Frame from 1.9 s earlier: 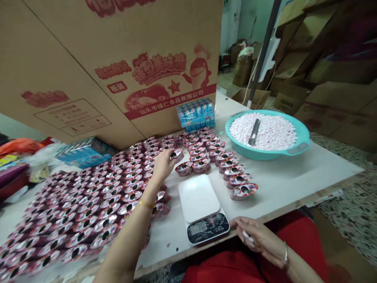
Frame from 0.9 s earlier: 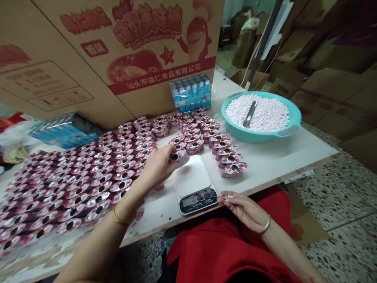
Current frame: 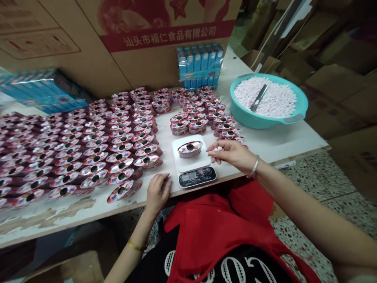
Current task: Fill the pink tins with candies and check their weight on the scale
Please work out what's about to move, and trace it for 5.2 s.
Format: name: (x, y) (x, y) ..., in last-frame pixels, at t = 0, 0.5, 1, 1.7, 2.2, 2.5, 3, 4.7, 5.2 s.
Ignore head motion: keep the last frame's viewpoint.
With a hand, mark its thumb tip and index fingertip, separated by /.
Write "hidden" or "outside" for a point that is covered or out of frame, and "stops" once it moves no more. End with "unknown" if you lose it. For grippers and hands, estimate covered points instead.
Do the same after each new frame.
pink oval tin: hidden hidden hidden hidden hidden hidden hidden (178, 123) (191, 150)
left hand: (170, 181)/(170, 176) (169, 181)/(169, 176) (169, 181)/(170, 176) (173, 173)/(169, 160) (186, 158)/(181, 142) (177, 166)/(173, 152) (171, 163)/(169, 151) (180, 120)/(176, 118) (165, 113)/(166, 114)
right hand: (207, 154)/(208, 152) (190, 147)/(187, 147) (188, 142)/(183, 140) (203, 138)/(203, 139) (189, 143)/(185, 142) (195, 133)/(189, 132) (274, 103)/(284, 103) (290, 93)/(288, 91) unknown

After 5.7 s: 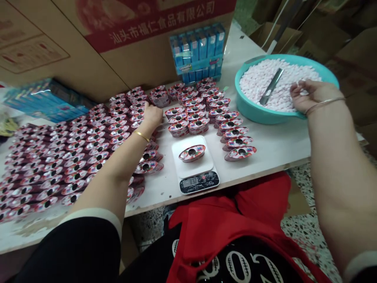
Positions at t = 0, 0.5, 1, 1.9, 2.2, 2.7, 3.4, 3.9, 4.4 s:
left hand: (164, 113)/(164, 116) (191, 153)/(191, 153) (176, 165)/(176, 159) (189, 162)/(190, 149) (178, 165)/(177, 154) (168, 170)/(168, 161) (172, 168)/(173, 160) (169, 168)/(170, 160) (188, 162)/(184, 146)
right hand: (298, 88)/(308, 79) (220, 129)/(222, 130) (191, 142)/(188, 144) (195, 147)/(200, 151) (190, 147)/(186, 145) (190, 142)/(194, 143) (177, 149)/(188, 154) (201, 135)/(201, 132) (201, 137)/(211, 141)

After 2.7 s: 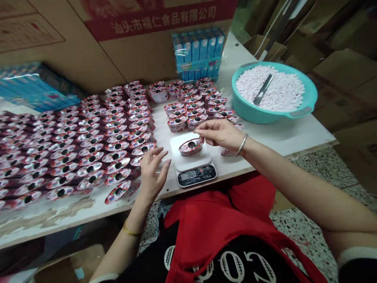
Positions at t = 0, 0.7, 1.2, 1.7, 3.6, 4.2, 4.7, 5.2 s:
pink oval tin: hidden hidden hidden hidden hidden (175, 119) (187, 147) (187, 147)
left hand: (168, 161)/(169, 152) (173, 159)/(174, 152) (169, 158)/(170, 151) (188, 154)/(184, 139) (159, 94)/(158, 89) (173, 122)/(171, 113) (177, 157)/(176, 148) (166, 180)/(168, 178)
right hand: (193, 132)/(196, 134) (178, 140)/(188, 146) (203, 126)/(203, 123) (204, 126)/(213, 131) unknown

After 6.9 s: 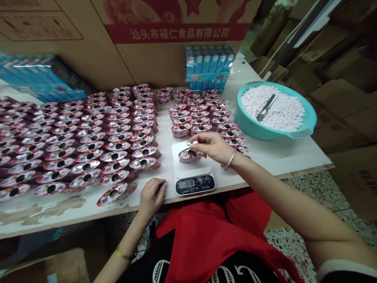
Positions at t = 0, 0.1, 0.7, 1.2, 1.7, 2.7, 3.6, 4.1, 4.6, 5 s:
pink oval tin: (190, 155) (190, 155) (190, 155) (190, 155) (190, 155) (190, 155) (194, 148) (169, 98) hidden hidden
pink oval tin: hidden hidden hidden hidden hidden hidden hidden hidden (160, 91) (188, 145)
handful of white candies: hidden hidden hidden (207, 139) hidden hidden hidden (260, 181) (255, 177) (250, 172)
left hand: (165, 185)/(166, 183) (165, 185)/(166, 183) (165, 185)/(167, 183) (165, 185)/(167, 183) (165, 185)/(167, 183) (166, 185)/(166, 183) (191, 152)/(194, 137) (173, 98)/(173, 94) (162, 87)/(160, 83) (189, 145)/(190, 135)
right hand: (190, 145)/(189, 144) (188, 149)/(186, 148) (194, 152)/(187, 149) (200, 133)/(203, 134) (192, 151)/(188, 148) (205, 142)/(209, 146) (246, 149)/(236, 155) (261, 170)/(254, 172) (265, 176)/(265, 171) (248, 170)/(242, 166)

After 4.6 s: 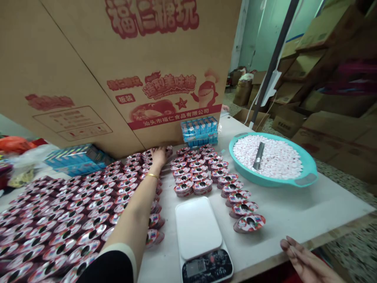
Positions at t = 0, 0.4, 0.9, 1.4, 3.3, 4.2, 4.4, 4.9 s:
pink oval tin: (167, 152) (194, 207) (200, 217) (200, 217) hidden hidden hidden hidden
pink oval tin: hidden hidden (150, 239) (150, 239) (153, 237) (199, 216) stops
handful of white candies: (282, 250) (270, 245) hidden hidden (278, 226) (250, 267) (245, 256) hidden
left hand: (168, 150)/(166, 147) (194, 210)/(194, 197) (175, 258)/(175, 247) (171, 269)/(173, 260) (153, 244)/(151, 241) (179, 240)/(178, 229) (176, 258)/(176, 249) (176, 260)/(177, 252)
right hand: (295, 247)/(292, 237) (265, 244)/(258, 234) (232, 251)/(230, 242) (202, 217)/(200, 220) (275, 224)/(272, 216) (239, 269)/(239, 266) (231, 263)/(233, 259) (200, 220)/(200, 220)

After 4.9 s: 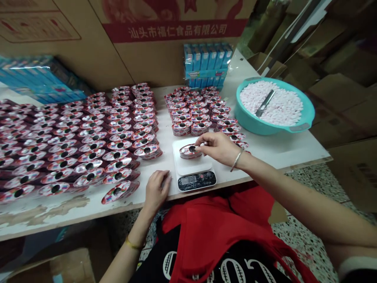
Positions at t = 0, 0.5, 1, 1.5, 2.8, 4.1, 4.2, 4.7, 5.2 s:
left hand: (170, 177)/(170, 173) (176, 171)/(174, 158) (190, 159)/(189, 145) (168, 180)/(167, 172) (169, 181)/(168, 174) (168, 181)/(168, 175) (169, 181)/(168, 175) (170, 180)/(169, 175) (192, 161)/(191, 142)
right hand: (196, 148)/(196, 148) (218, 118)/(217, 116) (269, 113)/(279, 119) unknown

